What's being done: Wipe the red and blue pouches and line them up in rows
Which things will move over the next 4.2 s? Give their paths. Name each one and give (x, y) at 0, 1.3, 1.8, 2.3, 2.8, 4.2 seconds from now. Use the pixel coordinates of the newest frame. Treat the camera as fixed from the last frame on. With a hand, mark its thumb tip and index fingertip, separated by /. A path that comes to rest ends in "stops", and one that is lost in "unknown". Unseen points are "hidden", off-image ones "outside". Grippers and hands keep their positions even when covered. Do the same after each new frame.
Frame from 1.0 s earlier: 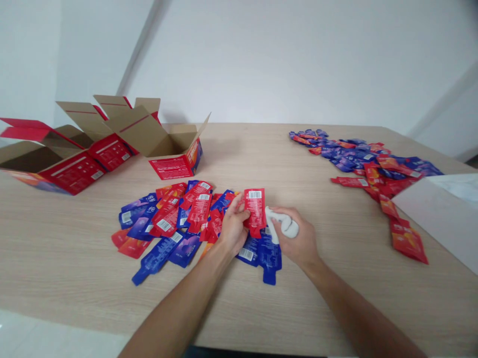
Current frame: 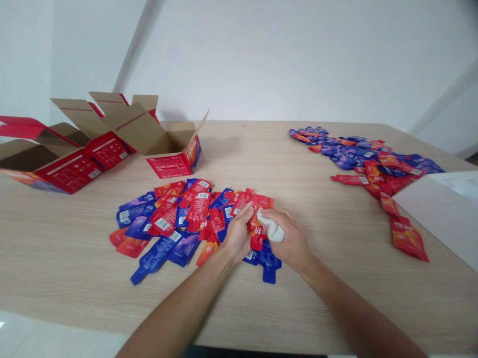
white wiping cloth: (271, 227) (270, 229) (324, 225) (372, 239) stops
red pouch: (258, 219) (257, 216) (262, 205) (250, 199) (233, 200) (233, 200)
blue pouch: (270, 260) (270, 260) (270, 260) (270, 260) (241, 240) (252, 214)
left hand: (256, 207)/(259, 204) (258, 208)/(258, 200) (265, 219)/(266, 196) (259, 220)/(262, 205) (235, 223)/(237, 209) (232, 202)/(239, 204)
right hand: (273, 230)/(262, 217) (270, 232)/(260, 219) (319, 218)/(329, 205) (313, 237)/(310, 219) (245, 245)/(247, 222) (266, 206)/(262, 216)

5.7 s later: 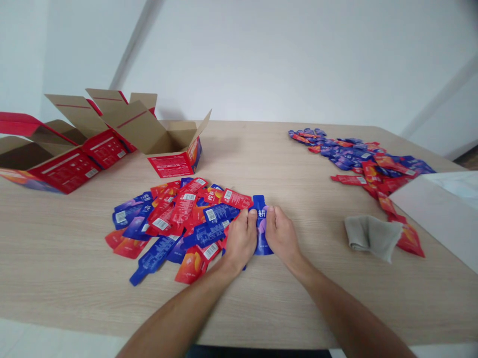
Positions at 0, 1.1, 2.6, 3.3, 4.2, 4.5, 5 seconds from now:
blue pouch: (261, 226) (281, 202) (287, 198) (287, 198) (287, 198) (288, 192) (291, 179)
blue pouch: (220, 214) (233, 212) (263, 219) (257, 214) (276, 200) (276, 197) (281, 181)
left hand: (254, 212)/(255, 225) (229, 214)/(232, 209) (254, 213)/(255, 222) (247, 207)/(251, 217) (251, 217)/(256, 216) (251, 219)/(256, 219) (242, 213)/(248, 213)
right hand: (270, 209)/(265, 218) (276, 211)/(275, 204) (271, 212)/(265, 219) (258, 225)/(259, 206) (277, 211)/(279, 198) (279, 210)/(279, 198) (281, 192)/(283, 181)

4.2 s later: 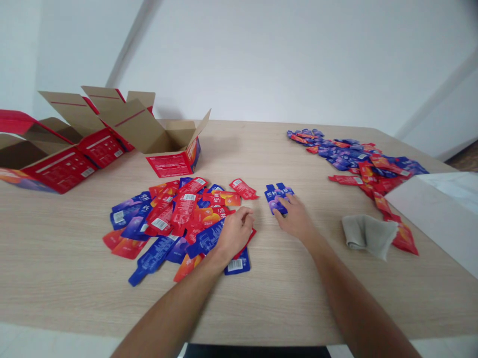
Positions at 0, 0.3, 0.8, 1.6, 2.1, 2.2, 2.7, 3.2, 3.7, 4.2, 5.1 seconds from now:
blue pouch: (287, 194) (288, 192) (290, 179) (294, 181) stops
blue pouch: (275, 200) (275, 196) (280, 181) stops
red pouch: (249, 237) (249, 237) (249, 237) (237, 238) (244, 225) (257, 208) (261, 219) (256, 236) (256, 231) (284, 207) (301, 217)
left hand: (251, 216)/(255, 216) (251, 218)/(256, 219) (242, 213)/(248, 212) (240, 228)/(240, 222) (240, 210)/(244, 212) (238, 204)/(244, 212) (254, 212)/(251, 230) (251, 210)/(250, 221) (250, 206)/(248, 219) (255, 217)/(259, 208) (241, 215)/(246, 206)
right hand: (276, 210)/(278, 198) (278, 210)/(277, 198) (280, 192)/(282, 180) (258, 234)/(242, 226) (252, 229)/(242, 213) (254, 221)/(248, 215) (269, 208)/(262, 220) (258, 215)/(260, 229) (257, 219)/(262, 206) (281, 216)/(282, 204) (256, 201)/(250, 202)

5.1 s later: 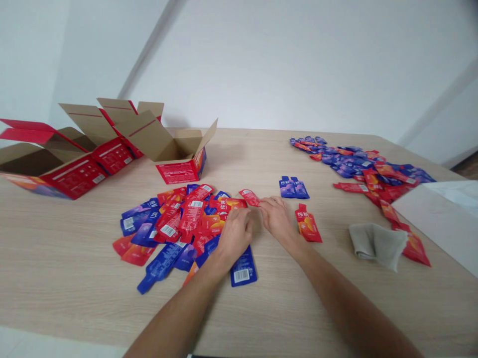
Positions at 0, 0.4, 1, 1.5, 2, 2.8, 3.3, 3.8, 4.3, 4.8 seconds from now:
red pouch: (250, 198) (261, 221) (268, 238) (270, 253) (274, 238) (309, 219) (320, 213) (317, 219) stops
red pouch: (307, 225) (307, 225) (307, 225) (307, 225) (307, 225) (314, 214) (323, 212) (321, 210) (326, 219) (326, 219)
red pouch: (232, 205) (232, 205) (232, 205) (232, 205) (232, 205) (232, 205) (232, 205) (232, 205) (231, 205) (255, 210)
left hand: (249, 223)/(254, 213) (262, 223)/(262, 225) (273, 228)/(272, 230) (261, 223)/(263, 227) (266, 237)/(266, 224) (298, 224)/(301, 222) (315, 229)/(310, 223) (307, 232)/(301, 226) (252, 215)/(250, 206) (261, 230)/(270, 230)
right hand: (263, 209)/(257, 209) (271, 212)/(266, 213) (271, 215)/(269, 220) (266, 222)/(264, 227) (273, 214)/(270, 218) (309, 237)/(302, 219) (320, 231)/(313, 216) (312, 230)/(306, 215) (271, 222)/(266, 212) (272, 222)/(267, 222)

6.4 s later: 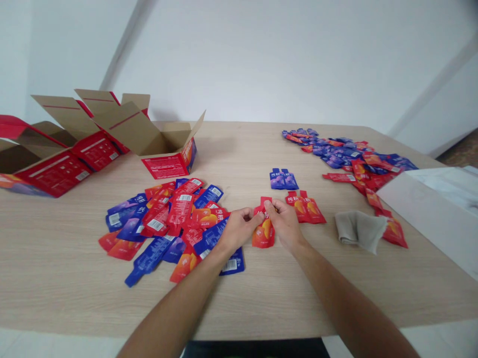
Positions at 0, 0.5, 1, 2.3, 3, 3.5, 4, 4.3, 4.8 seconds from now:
red pouch: (264, 225) (264, 214) (290, 203) stops
blue pouch: (211, 237) (211, 237) (211, 237) (211, 237) (248, 220) (252, 208) (257, 225) (264, 230) (254, 214)
left hand: (265, 216)/(259, 224) (259, 210)/(258, 215) (286, 218)/(287, 203) (262, 226)/(264, 220) (246, 228)/(246, 211) (246, 215)/(247, 208) (252, 205)/(251, 212) (261, 211)/(258, 220) (252, 206)/(247, 212)
right hand: (266, 202)/(265, 213) (266, 206)/(267, 203) (299, 202)/(293, 195) (278, 209)/(270, 204) (257, 229)/(243, 218) (264, 208)/(260, 208) (259, 210)/(256, 213) (260, 208)/(261, 216) (259, 209)/(259, 210)

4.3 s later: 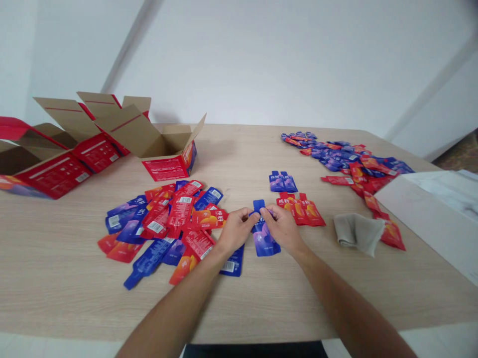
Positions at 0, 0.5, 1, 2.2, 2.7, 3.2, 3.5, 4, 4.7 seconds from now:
blue pouch: (264, 232) (253, 216) (248, 210) (267, 180) stops
blue pouch: (232, 262) (232, 262) (232, 262) (232, 262) (232, 262) (232, 262) (234, 245) (253, 218) (250, 216)
left hand: (260, 213)/(258, 222) (251, 208)/(247, 214) (246, 207)/(243, 204) (251, 210)/(254, 213) (240, 211)/(246, 208) (225, 208)/(232, 208) (237, 216)/(241, 219) (252, 228)/(251, 213) (248, 210)/(247, 206)
right hand: (260, 210)/(260, 218) (259, 211)/(259, 212) (247, 229)/(251, 214) (263, 190)/(271, 182) (261, 192)/(269, 184) (238, 233)/(239, 224) (237, 244)/(240, 225) (258, 222)/(256, 207) (248, 220)/(247, 206)

